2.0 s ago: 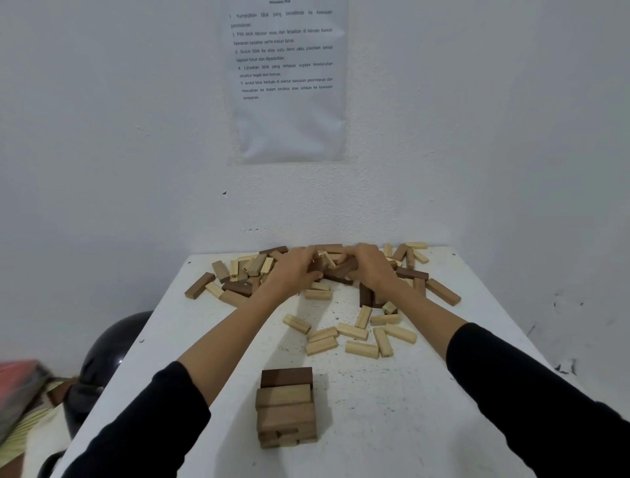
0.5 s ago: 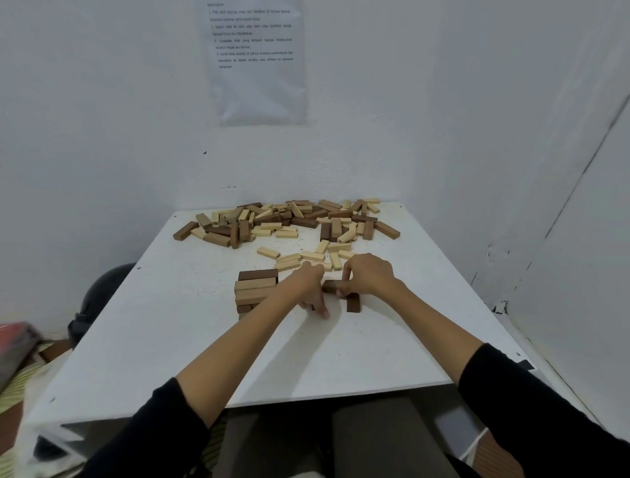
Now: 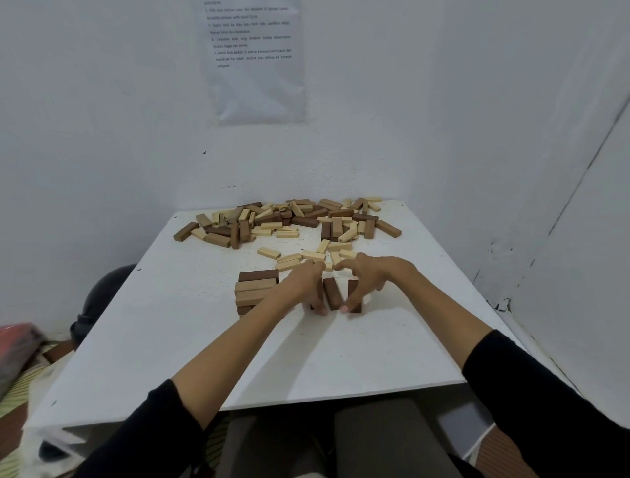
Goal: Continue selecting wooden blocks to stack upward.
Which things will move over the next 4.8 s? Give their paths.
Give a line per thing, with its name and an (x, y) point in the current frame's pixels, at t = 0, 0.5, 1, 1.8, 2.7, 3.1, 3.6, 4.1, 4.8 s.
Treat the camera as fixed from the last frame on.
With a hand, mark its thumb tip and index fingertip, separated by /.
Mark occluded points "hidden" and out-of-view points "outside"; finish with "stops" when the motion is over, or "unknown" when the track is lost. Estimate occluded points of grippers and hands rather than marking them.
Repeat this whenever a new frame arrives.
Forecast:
stacked wooden block tower: (256, 294) (256, 294) (256, 294) (256, 294) (256, 294) (256, 294) (261, 302) (259, 302) (200, 308)
brown wooden block: (315, 299) (322, 294) (322, 294) (255, 265) (244, 281) (242, 279) (242, 280) (242, 279) (183, 284)
brown wooden block: (333, 294) (334, 294) (332, 293) (267, 264) (256, 279) (256, 277) (257, 278) (257, 278) (199, 283)
reddish-brown wooden block: (354, 296) (347, 294) (343, 293) (282, 262) (271, 276) (272, 274) (273, 276) (273, 276) (217, 281)
left hand: (327, 311)/(323, 268) (326, 311)/(330, 266) (333, 311)/(324, 287) (268, 284)/(261, 254) (256, 299)/(251, 268) (257, 295)/(251, 248) (219, 265)/(239, 262) (229, 271)/(251, 270) (170, 274)/(193, 271)
right hand: (338, 308)/(333, 266) (346, 313)/(334, 269) (337, 310)/(332, 282) (270, 284)/(268, 254) (259, 298)/(260, 270) (257, 293)/(254, 254) (289, 251)/(275, 258) (275, 261)/(263, 271) (221, 267)/(211, 275)

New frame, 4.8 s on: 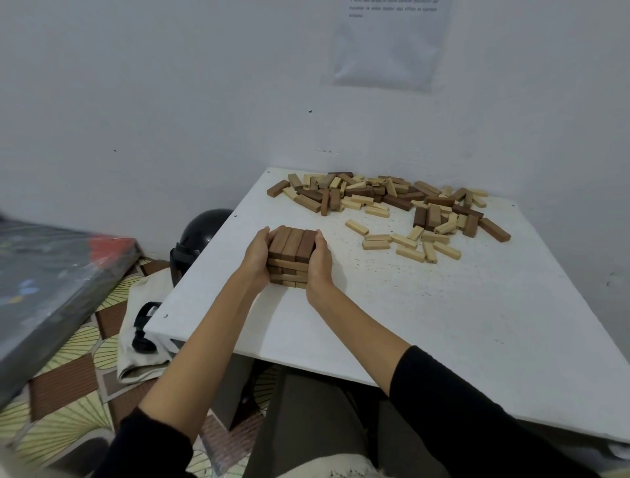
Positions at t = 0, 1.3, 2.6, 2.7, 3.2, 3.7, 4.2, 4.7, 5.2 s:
stacked wooden block tower: (289, 266) (276, 260) stops
brown wooden block: (279, 240) (266, 240) stops
brown wooden block: (292, 242) (277, 243) stops
reddish-brown wooden block: (306, 244) (289, 245) stops
dark brown wooden block: hidden hidden (380, 197) (380, 197) (374, 198) (384, 192) (387, 212) stops
dark brown wooden block: hidden hidden (392, 206) (392, 205) (394, 209) (400, 206) (418, 213) (413, 207) (410, 207)
left hand: (269, 228)/(289, 230) (289, 195)/(296, 201) (375, 190)/(372, 182) (377, 188)/(376, 178) (383, 203)/(380, 188) (381, 199)/(382, 188) (394, 215)/(390, 204) (394, 217)/(386, 203) (389, 211)/(386, 202)
right hand: (316, 232)/(302, 237) (336, 235)/(330, 225) (384, 212)/(389, 197) (384, 218)/(387, 197) (394, 223)/(388, 198) (397, 221)/(393, 194) (414, 231)/(413, 199) (404, 218)/(410, 193) (410, 228)/(402, 195)

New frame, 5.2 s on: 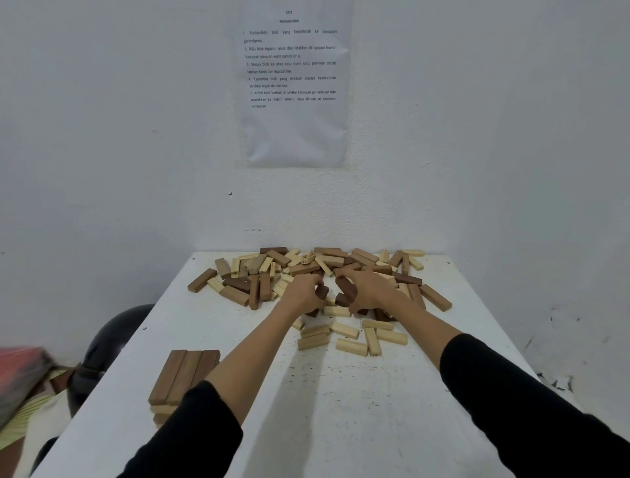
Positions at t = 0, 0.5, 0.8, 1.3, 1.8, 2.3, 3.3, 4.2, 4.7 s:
dark brown wooden block: (319, 297) (311, 314) (315, 360) (309, 393) (323, 392) (323, 385) (328, 386) (332, 381) (332, 380)
dark brown wooden block: (344, 301) (340, 324) (344, 376) (331, 398) (338, 394) (337, 387) (335, 397) stops
dark brown wooden block: (346, 287) (338, 302) (338, 348) (345, 392) (352, 392) (351, 393) (343, 415) (336, 412) (335, 410)
left hand: (324, 296)/(321, 284) (321, 318)/(314, 297) (332, 364)/(318, 337) (329, 409)/(310, 356) (337, 426)/(329, 363) (352, 424)/(319, 344) (303, 356)/(312, 343) (333, 435)/(325, 348) (328, 428)/(324, 345)
right hand: (350, 312)/(337, 273) (337, 332)/(327, 291) (333, 378)/(335, 336) (344, 422)/(337, 366) (363, 425)/(345, 368) (365, 422)/(356, 371) (373, 351)/(351, 340) (345, 434)/(336, 358) (350, 432)/(342, 352)

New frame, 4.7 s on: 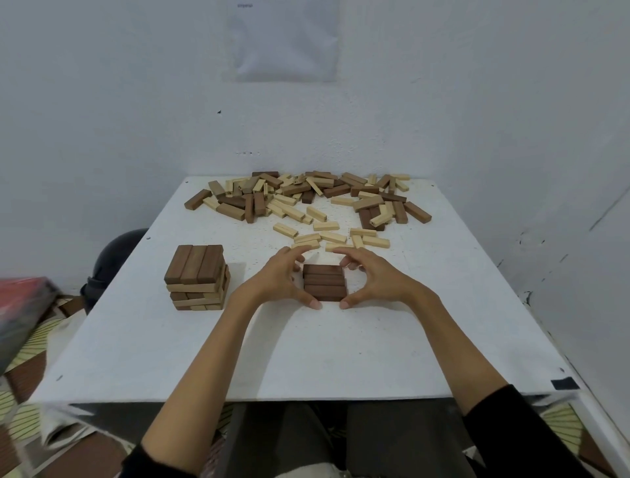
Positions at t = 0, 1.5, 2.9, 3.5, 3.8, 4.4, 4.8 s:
dark brown wooden block: (323, 269) (325, 271) (190, 240) (197, 240) stops
dark brown wooden block: (324, 280) (326, 281) (189, 252) (195, 251) stops
dark brown wooden block: (325, 293) (326, 293) (187, 266) (193, 266) (195, 269) (190, 270) (190, 270)
left hand: (319, 305)/(315, 245) (319, 302)/(323, 264) (176, 274)/(191, 232) (181, 275)/(197, 233) (183, 278)/(198, 238) (211, 239)/(214, 212) (242, 194)/(246, 186)
right hand: (337, 307)/(331, 250) (333, 301)/(324, 263) (190, 273)/(194, 232) (197, 274)/(202, 233) (197, 278)/(203, 236) (211, 254)/(215, 223) (271, 207)/(266, 189)

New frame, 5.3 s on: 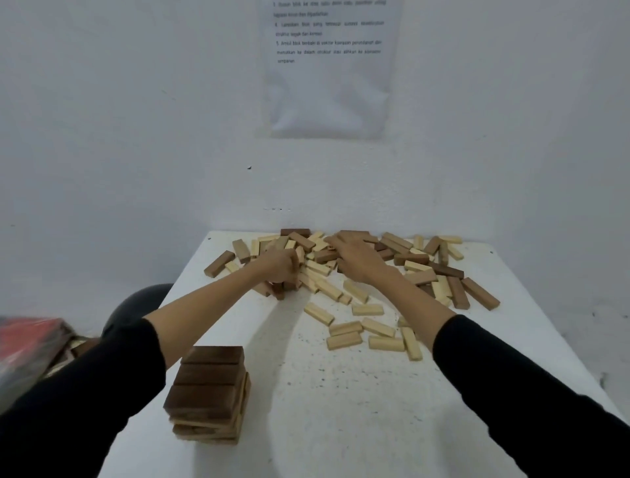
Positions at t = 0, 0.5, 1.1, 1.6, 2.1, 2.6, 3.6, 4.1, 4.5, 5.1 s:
medium brown wooden block: (278, 287) (273, 292) (313, 286) (341, 396) (348, 398) (350, 401) (348, 400) (347, 399) (348, 371) (207, 351)
medium brown wooden block: (290, 281) (288, 284) (328, 282) (360, 385) (364, 402) (368, 404) (366, 401) (365, 401) (366, 372) (230, 352)
medium brown wooden block: hidden (322, 264) (359, 281) (390, 393) (387, 400) (385, 403) (383, 400) (382, 400) (385, 371) (252, 350)
left hand: (297, 280)/(295, 269) (291, 296)/(300, 268) (347, 286)/(348, 250) (375, 405)/(361, 358) (353, 437)/(356, 360) (361, 438)/(367, 362) (362, 437)/(361, 347) (361, 437)/(364, 351) (360, 410)/(370, 319) (222, 396)/(235, 285)
right hand: (344, 257)/(325, 236) (334, 259)/(320, 248) (353, 283)/(359, 265) (378, 385)/(387, 373) (369, 453)/(363, 366) (374, 449)/(369, 370) (376, 443)/(368, 360) (373, 438)/(365, 362) (372, 409)/(366, 328) (236, 393)/(233, 299)

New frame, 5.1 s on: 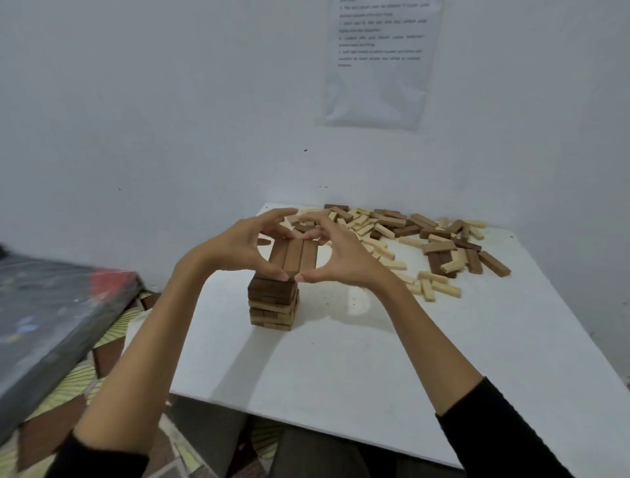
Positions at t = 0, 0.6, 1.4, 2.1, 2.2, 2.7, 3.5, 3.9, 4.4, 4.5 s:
medium brown wooden block: (278, 255) (258, 269) stops
medium brown wooden block: (293, 256) (272, 270) stops
medium brown wooden block: (308, 257) (286, 271) stops
tan-brown wooden block: (439, 246) (439, 246) (439, 246) (439, 246) (439, 246) (441, 244) (436, 235) (419, 252) (377, 318) (376, 322)
medium brown wooden block: (474, 261) (474, 261) (474, 261) (474, 261) (474, 261) (472, 262) (466, 259) (462, 258) (407, 323) (406, 324)
medium brown wooden block: (494, 263) (494, 263) (494, 263) (494, 263) (494, 263) (499, 263) hidden hidden (424, 335) (424, 337)
left hand: (287, 280)/(300, 213) (263, 291)/(280, 233) (264, 294)/(281, 238) (374, 223)/(376, 213) (385, 234)/(388, 226) (440, 246)/(437, 234) (446, 232)/(445, 224) (433, 238)/(431, 237) (392, 303)/(387, 297) (393, 306)/(387, 298)
right hand: (297, 279)/(298, 221) (273, 288)/(274, 226) (272, 288)/(282, 225) (357, 258)/(369, 208) (380, 257)/(390, 214) (460, 245)/(457, 237) (469, 270)/(478, 264) (447, 265)/(442, 255) (402, 314)/(391, 295) (398, 313)/(392, 290)

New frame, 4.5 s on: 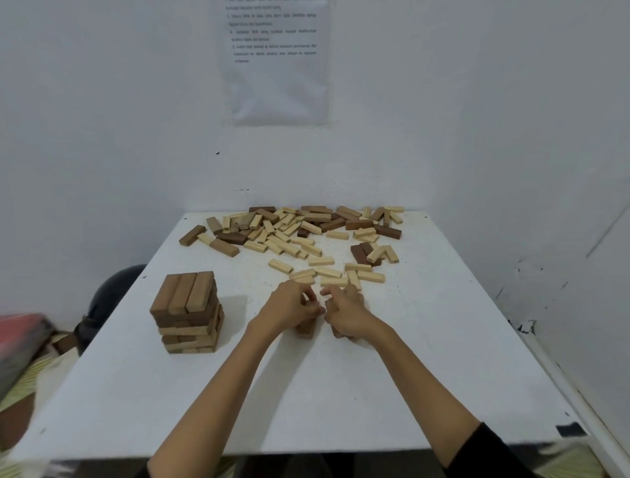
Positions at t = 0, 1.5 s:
tan-brown wooden block: (307, 323) (322, 317)
medium brown wooden block: (351, 329) (349, 315)
left hand: (322, 304)/(316, 297) (343, 301)/(315, 274)
right hand: (327, 310)/(321, 288) (358, 323)/(345, 286)

